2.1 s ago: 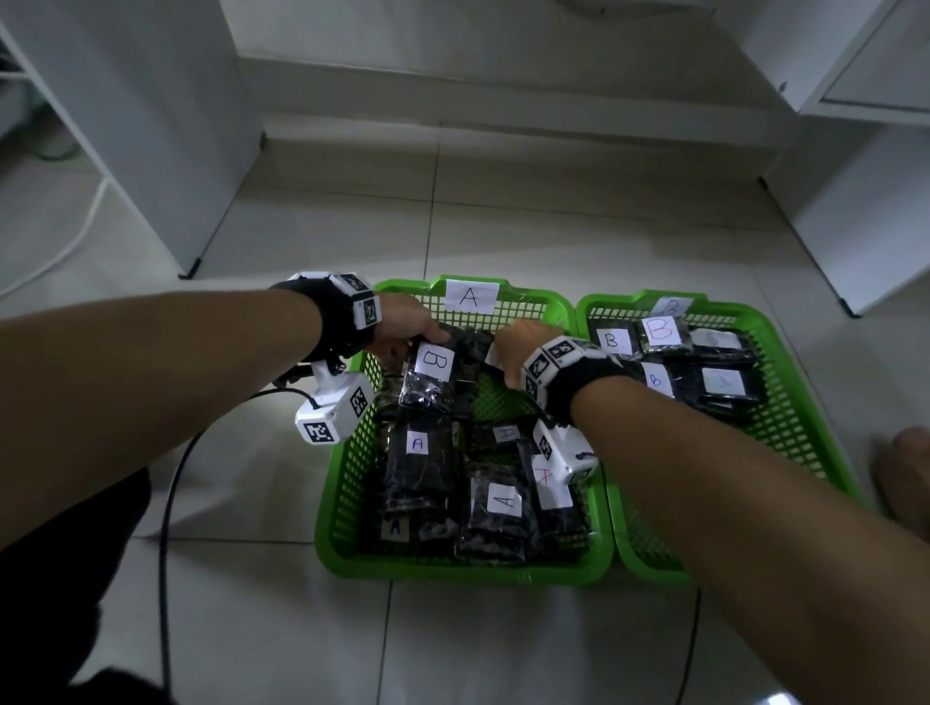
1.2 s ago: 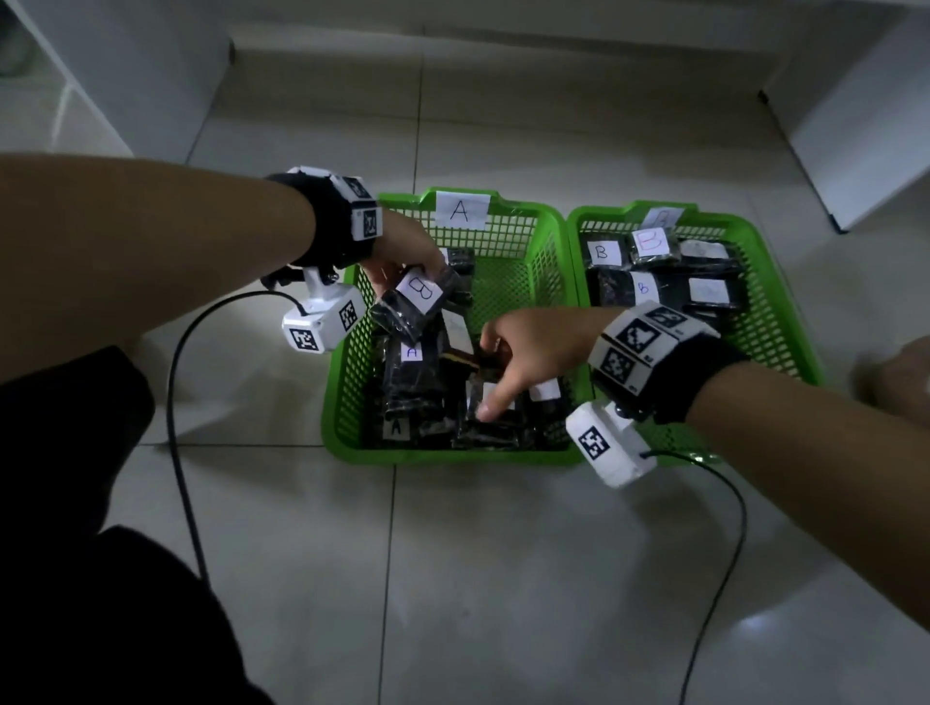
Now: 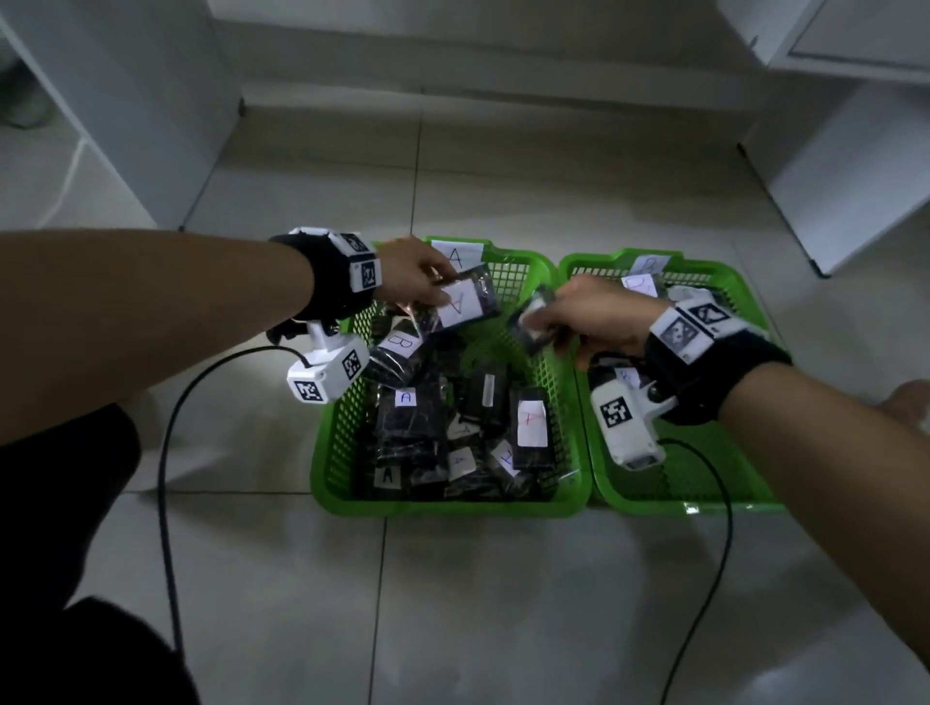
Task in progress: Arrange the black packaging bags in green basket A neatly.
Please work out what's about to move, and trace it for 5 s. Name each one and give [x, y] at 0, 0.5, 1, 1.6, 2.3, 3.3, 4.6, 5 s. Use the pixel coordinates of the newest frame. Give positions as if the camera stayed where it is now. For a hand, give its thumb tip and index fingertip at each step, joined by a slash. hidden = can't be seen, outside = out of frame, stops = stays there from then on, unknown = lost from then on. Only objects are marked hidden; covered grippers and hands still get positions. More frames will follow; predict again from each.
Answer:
black bag with wide A label: [462, 301] [431, 299] [427, 319] [427, 319] [438, 322] hidden hidden hidden
black bag labeled A: [532, 320] [480, 283] [501, 247] [478, 315] [488, 313] hidden [491, 312] [491, 312]
long black bag with red A label: [532, 426] [532, 426] [532, 426] [532, 426] [532, 426] [491, 369] [492, 394] [452, 378]
small black bag with blue A label: [507, 461] [507, 461] [507, 461] [507, 461] [507, 461] [507, 461] [540, 350] [539, 356]
left hand: [448, 298]/[457, 282] [459, 280]/[478, 265] [467, 295]/[480, 276] [424, 312]/[422, 309] [432, 322]/[430, 314] [496, 364]/[494, 355] [474, 390]/[493, 373] [484, 369]/[499, 370]
right hand: [515, 338]/[523, 347] [485, 314]/[496, 241] [490, 295]/[506, 268] [496, 302]/[494, 288] [508, 326]/[512, 311] [502, 346]/[502, 318] [550, 354]/[549, 334] [547, 355]/[547, 325]

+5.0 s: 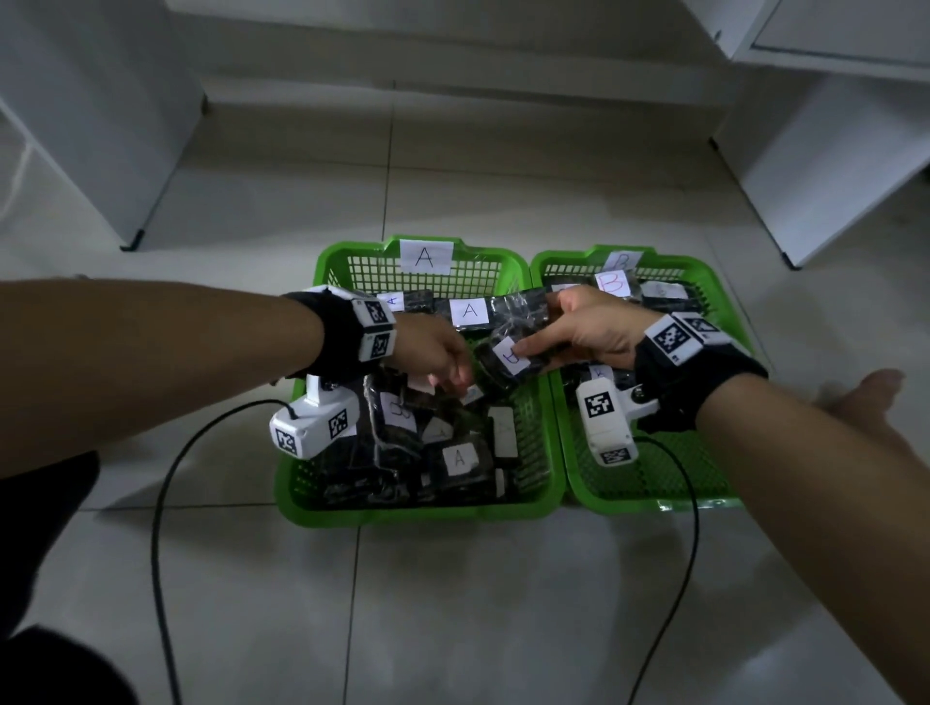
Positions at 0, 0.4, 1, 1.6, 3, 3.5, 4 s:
small black bag with blue A label: [507, 358] [451, 306] [415, 276] hidden [407, 303] [408, 302] hidden
shiny black bag labeled A: [520, 308] [513, 279] [506, 290] [473, 291] [451, 350] [455, 343] [462, 364]
narrow black bag with blue A label: hidden [473, 389] [473, 389] [473, 389] [473, 389] [463, 385] [513, 334]
left hand: [455, 371]/[471, 372] [453, 290]/[449, 295] [406, 260]/[409, 274] [458, 304]/[445, 281] [379, 344]/[395, 302] [378, 341]/[395, 304] [426, 373]/[462, 365]
right hand: [517, 356]/[518, 325] [499, 276]/[517, 288] [490, 262]/[487, 296] [461, 325]/[464, 276] [474, 349]/[476, 330] [475, 382]/[485, 355] [527, 314]/[526, 305]

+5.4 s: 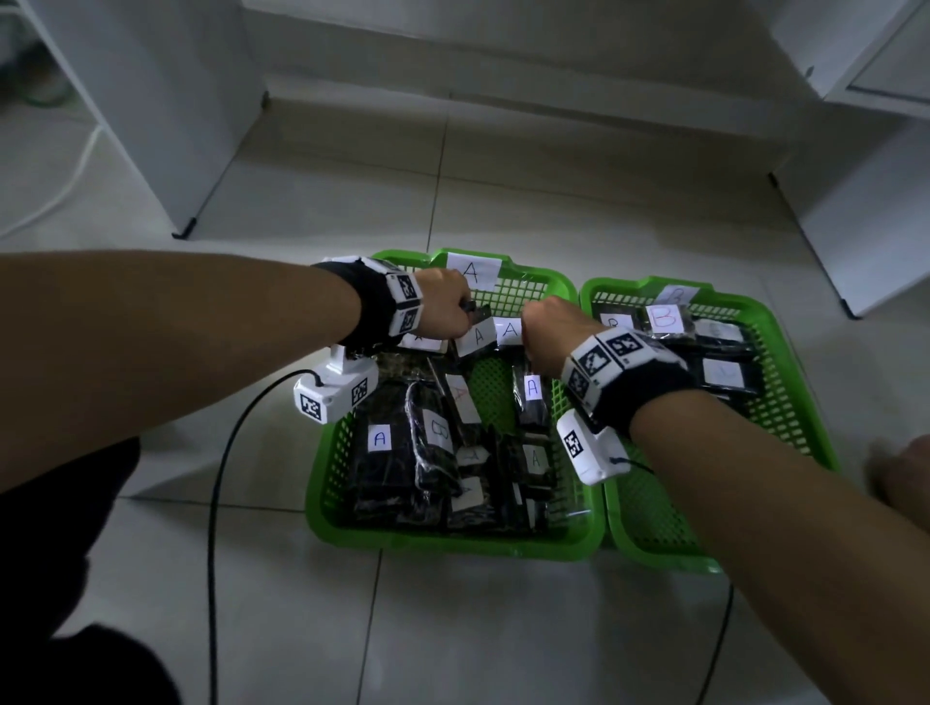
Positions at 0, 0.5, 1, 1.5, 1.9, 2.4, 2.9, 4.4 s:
shiny black bag labeled A: [475, 336] [477, 343] [459, 354] [454, 344] hidden hidden hidden [406, 349]
small black bag labeled A: [533, 461] [533, 461] [530, 464] [531, 353] [496, 377] stops
left hand: [469, 321]/[455, 327] [458, 332]/[463, 341] [416, 348]/[428, 349] [424, 353]/[462, 339] [404, 358]/[458, 359] [406, 353]/[454, 361] [403, 349]/[452, 361] [465, 274]/[458, 285]
right hand: [530, 342]/[527, 340] [529, 360]/[524, 351] [528, 483]/[512, 442] [546, 372]/[536, 329] [519, 354]/[493, 355] [499, 399]/[513, 368] [498, 398]/[501, 371] [487, 355]/[487, 355]

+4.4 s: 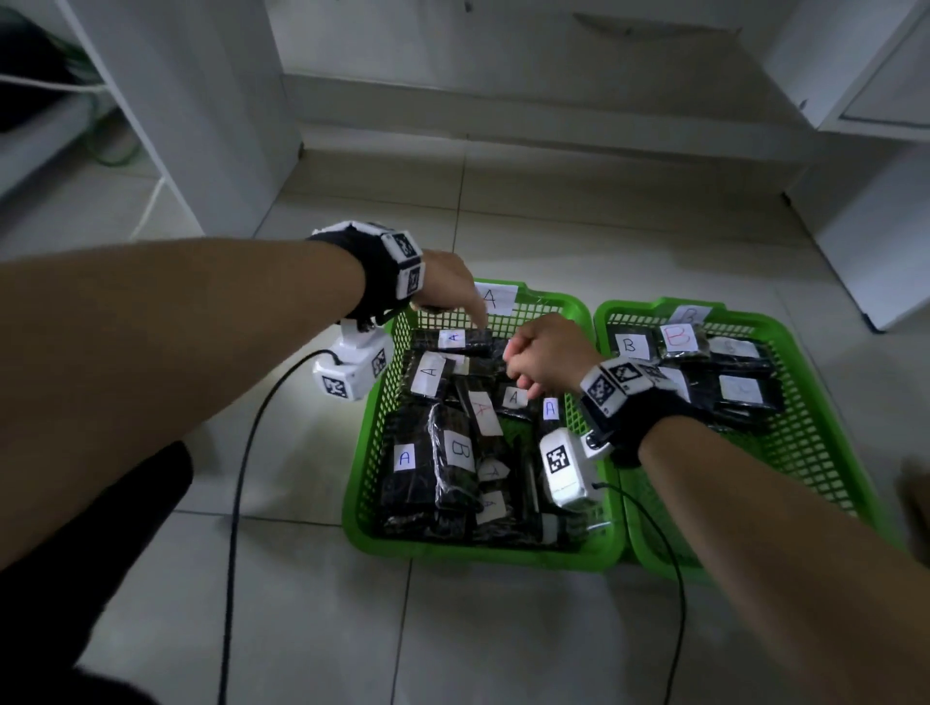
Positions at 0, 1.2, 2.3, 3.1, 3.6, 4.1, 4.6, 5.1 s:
shiny black bag labeled A: [429, 375] [429, 375] [429, 375] [432, 380] [471, 329] [586, 344] hidden hidden
small square black bag with blue A label: hidden [435, 305] [515, 309] [511, 392] [516, 395] [516, 395] [523, 398] [470, 371]
left hand: [485, 301]/[479, 311] [418, 308]/[427, 290] [501, 318]/[500, 303] [430, 378]/[438, 350] [481, 302]/[482, 293] [521, 373]/[541, 359] [508, 422]/[522, 373] [455, 400]/[464, 352]
right hand: [507, 376]/[507, 375] [538, 346]/[534, 338] [504, 342]/[523, 306] [524, 404]/[521, 377] [514, 333]/[510, 306] [579, 356]/[572, 331] [571, 332]/[604, 345] [515, 392]/[562, 380]

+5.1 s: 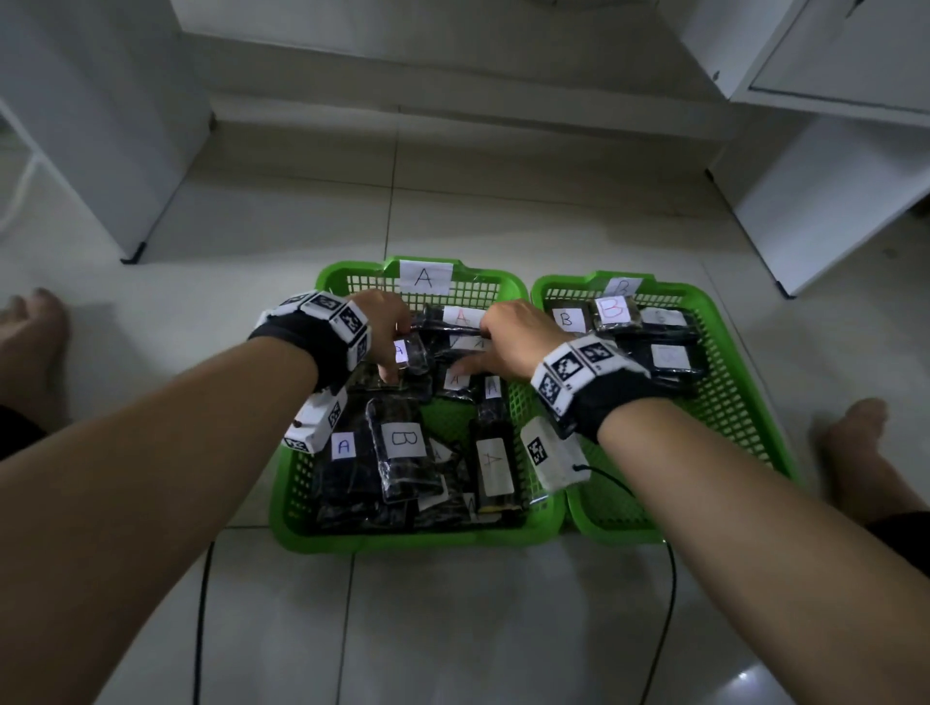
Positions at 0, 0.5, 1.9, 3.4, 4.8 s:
black bag labeled B: [401, 448] [401, 448] [401, 448] [457, 369] [467, 375]
small square black bag with blue A label: [407, 353] [401, 356] [316, 282] [371, 320] [450, 300]
left hand: [392, 384]/[401, 334] [389, 387]/[405, 336] [318, 316]/[311, 265] [373, 354]/[369, 297] [369, 341]/[398, 330]
right hand: [453, 372]/[500, 357] [452, 410]/[464, 360] [357, 352]/[385, 323] [488, 365]/[477, 356] [453, 325]/[458, 294]

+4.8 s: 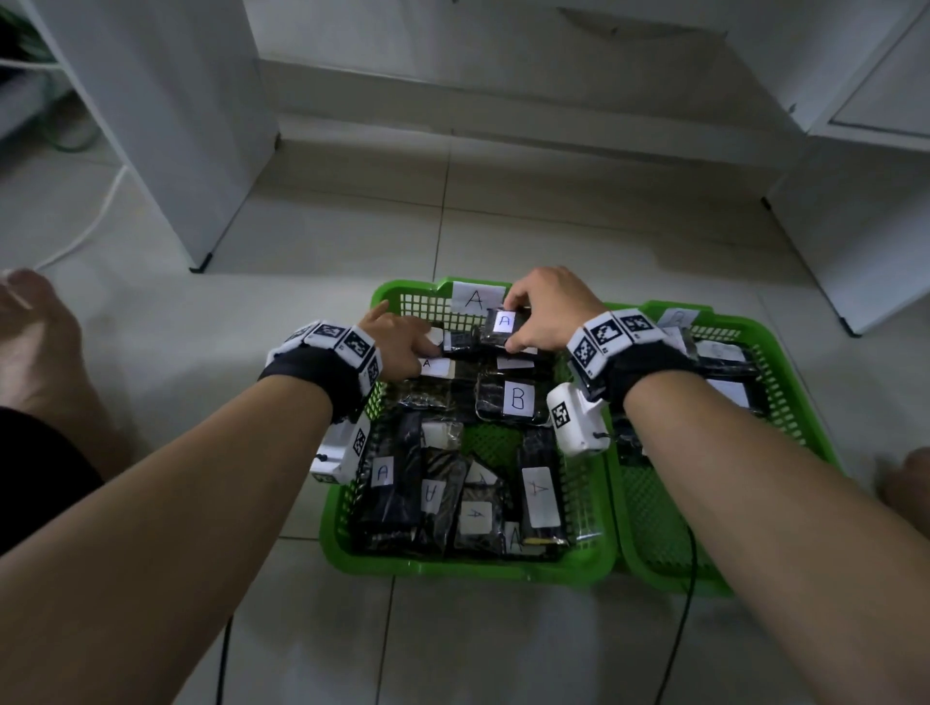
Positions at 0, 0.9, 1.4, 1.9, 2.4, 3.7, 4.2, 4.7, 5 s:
large black bag with blue A label: [388, 477] [388, 477] [388, 477] [389, 473] [378, 362] [488, 321] [503, 335] [502, 355] [504, 355]
small square black bag with blue A label: [503, 324] [519, 340] [532, 343] [467, 376] [511, 355] hidden hidden hidden hidden
left hand: [420, 361]/[447, 350] [434, 360]/[454, 356] [438, 334]/[451, 333] [398, 443]/[410, 406] [375, 311]/[385, 299] [461, 300]/[458, 288] [470, 343]/[465, 342] [467, 351]/[451, 345] [462, 346]/[452, 339]
right hand: [504, 350]/[510, 318] [523, 370]/[525, 331] [533, 373]/[538, 331] [466, 407]/[476, 369] [512, 387]/[518, 344] [518, 336]/[522, 285] [529, 336]/[521, 309] [540, 368]/[535, 358] [541, 368]/[538, 357]

